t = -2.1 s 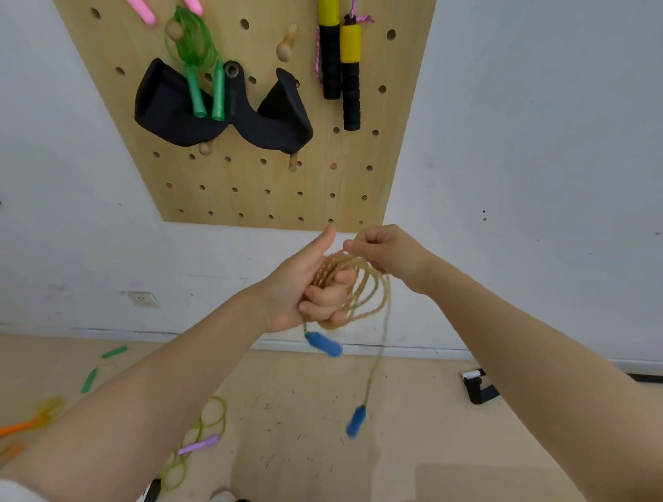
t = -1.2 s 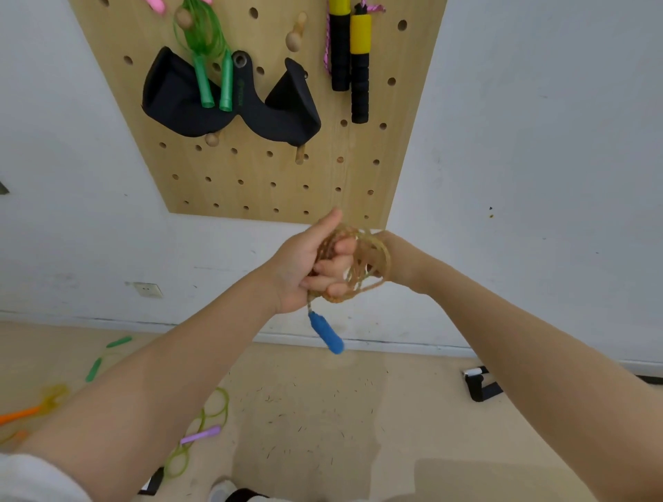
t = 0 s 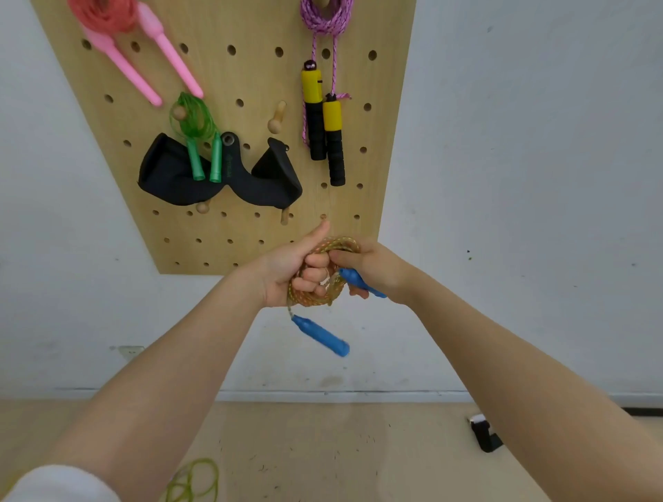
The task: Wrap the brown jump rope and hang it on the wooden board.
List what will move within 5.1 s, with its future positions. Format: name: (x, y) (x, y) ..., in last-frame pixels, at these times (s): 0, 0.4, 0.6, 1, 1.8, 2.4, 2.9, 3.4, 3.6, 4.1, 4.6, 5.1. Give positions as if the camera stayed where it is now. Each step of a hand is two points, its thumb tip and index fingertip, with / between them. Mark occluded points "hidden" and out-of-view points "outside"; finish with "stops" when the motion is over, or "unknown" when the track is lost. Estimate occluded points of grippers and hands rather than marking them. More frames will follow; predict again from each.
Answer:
brown jump rope with blue handles: (325, 272) (339, 246) (323, 254) (305, 277) (322, 266) (330, 259) (313, 249) (304, 249) (286, 231) (271, 190) (270, 123) (275, 114)
left hand: (331, 220)/(312, 261) (336, 240)/(340, 237) (310, 239)/(321, 238) (292, 257)/(297, 262) (312, 240)/(321, 239) (317, 232)/(327, 234) (285, 218)/(294, 226) (289, 215)/(296, 225) (270, 200)/(277, 211) (257, 169)/(262, 183) (258, 114)/(263, 113) (265, 110)/(264, 106)
right hand: (327, 251)/(332, 271) (351, 236)/(357, 248) (335, 233)/(332, 265) (367, 282)/(326, 284) (321, 266)/(335, 207) (320, 238)/(322, 230) (330, 263)/(341, 308) (295, 214)/(290, 212) (274, 224)/(279, 191) (280, 184)/(270, 186) (288, 115)/(289, 123) (297, 121)/(305, 121)

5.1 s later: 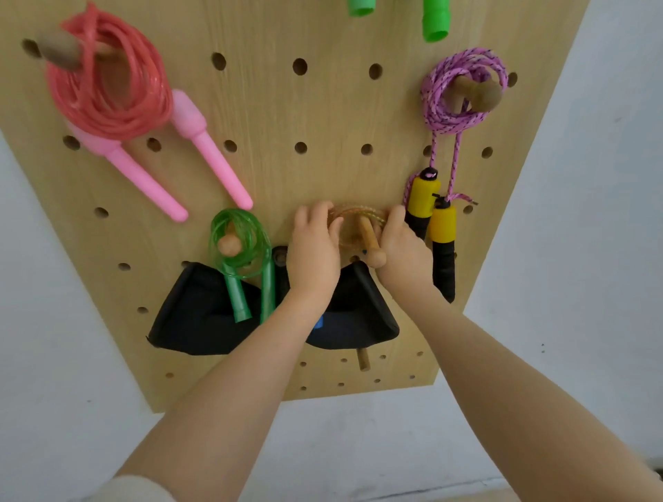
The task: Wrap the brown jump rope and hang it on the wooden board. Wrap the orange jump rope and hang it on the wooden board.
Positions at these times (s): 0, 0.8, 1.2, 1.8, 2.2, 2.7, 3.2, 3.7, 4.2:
brown jump rope with blue handles: (357, 228) (367, 243) stops
left hand: (338, 218)/(330, 209) (267, 465)/(268, 432) outside outside outside outside outside outside outside
right hand: (375, 228)/(386, 227) (306, 439)/(303, 441) outside outside outside outside outside outside outside

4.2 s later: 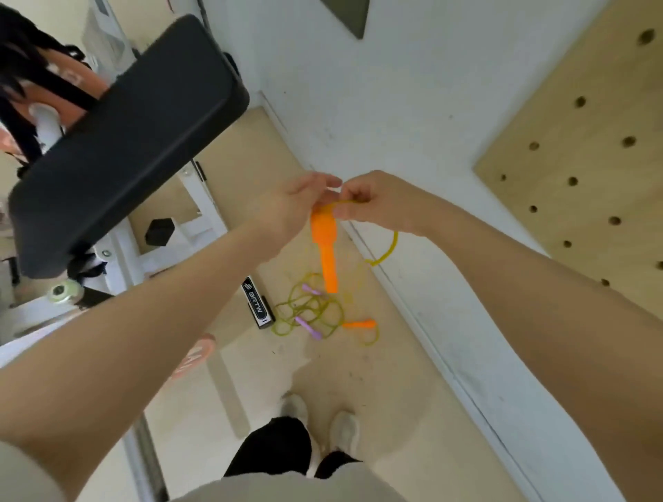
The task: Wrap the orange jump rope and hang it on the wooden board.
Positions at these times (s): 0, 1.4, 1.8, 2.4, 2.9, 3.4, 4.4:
orange-handled jump rope with yellow cord: (331, 248) outside outside outside outside outside outside

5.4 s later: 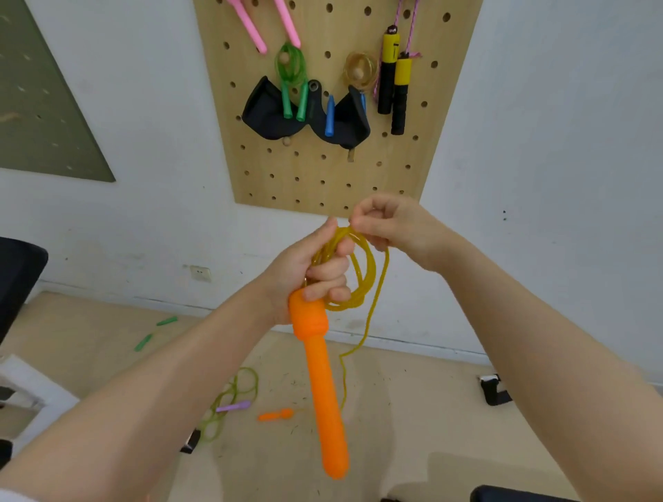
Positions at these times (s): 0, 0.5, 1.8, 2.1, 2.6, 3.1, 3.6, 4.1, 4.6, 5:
orange-handled jump rope with yellow cord: (342, 271) (264, 244) (267, 257) (359, 280) (361, 230) (414, 255) (459, 272) (359, 228) (397, 276) (379, 226)
left hand: (343, 216)/(362, 251) (267, 194)/(285, 171) (295, 235)/(310, 233) (394, 242)/(399, 291) (389, 204)/(408, 216) (430, 205)/(436, 265) (504, 260)/(509, 279) (384, 206)/(383, 202) (426, 239)/(428, 304) (394, 188)/(412, 195)
right hand: (342, 223)/(351, 227) (301, 317)/(289, 327) (271, 270)/(296, 275) (355, 173)/(358, 226) (364, 276)/(374, 304) (420, 220)/(445, 230) (421, 212)/(432, 236) (406, 301)/(392, 299) (435, 223)/(440, 233) (404, 282)/(395, 291)

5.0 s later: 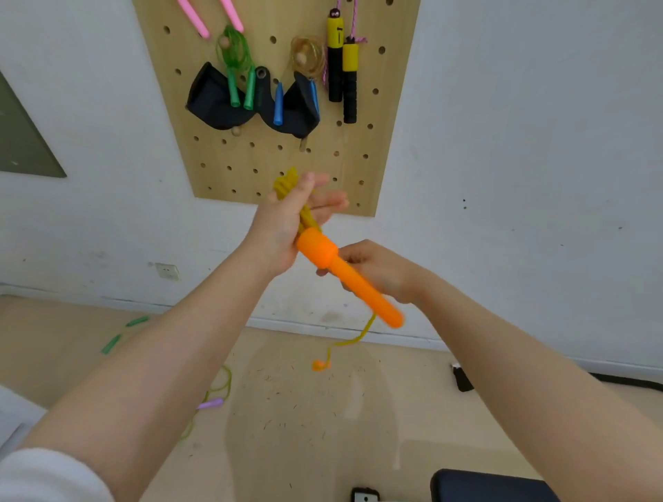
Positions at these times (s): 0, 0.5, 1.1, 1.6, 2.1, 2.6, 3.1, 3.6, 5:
orange-handled jump rope with yellow cord: (300, 212) (313, 236) (355, 261) (301, 262) (341, 272) (278, 233) (324, 263) (334, 305) (309, 315)
left hand: (311, 173)/(332, 180) (340, 212)/(349, 223) (367, 212)/(359, 247) (325, 238)/(331, 249) (352, 217)/(353, 262) (279, 198)/(292, 205) (333, 231)/(342, 260) (343, 282)/(333, 299) (306, 305)/(301, 304)
right hand: (330, 269)/(322, 279) (334, 262)/(339, 273) (358, 207)/(365, 222) (339, 293)/(336, 297) (343, 233)/(358, 222) (340, 288)/(323, 283) (341, 246)/(317, 243) (331, 290)/(308, 277) (298, 243)/(304, 228)

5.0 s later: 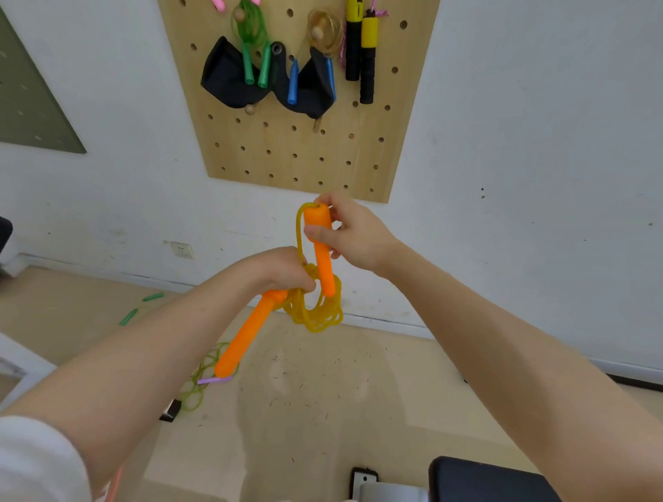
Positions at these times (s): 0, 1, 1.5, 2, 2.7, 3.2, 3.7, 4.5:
orange-handled jump rope with yellow cord: (313, 296) (322, 256) (324, 225) (325, 228) outside outside outside outside
left hand: (312, 286)/(306, 285) (320, 263)/(324, 242) (318, 232)/(333, 210) (328, 204)/(324, 212) outside outside outside outside
right hand: (304, 223)/(311, 208) (312, 265)/(318, 210) (344, 185)/(304, 209) (334, 186)/(319, 178) outside outside outside outside

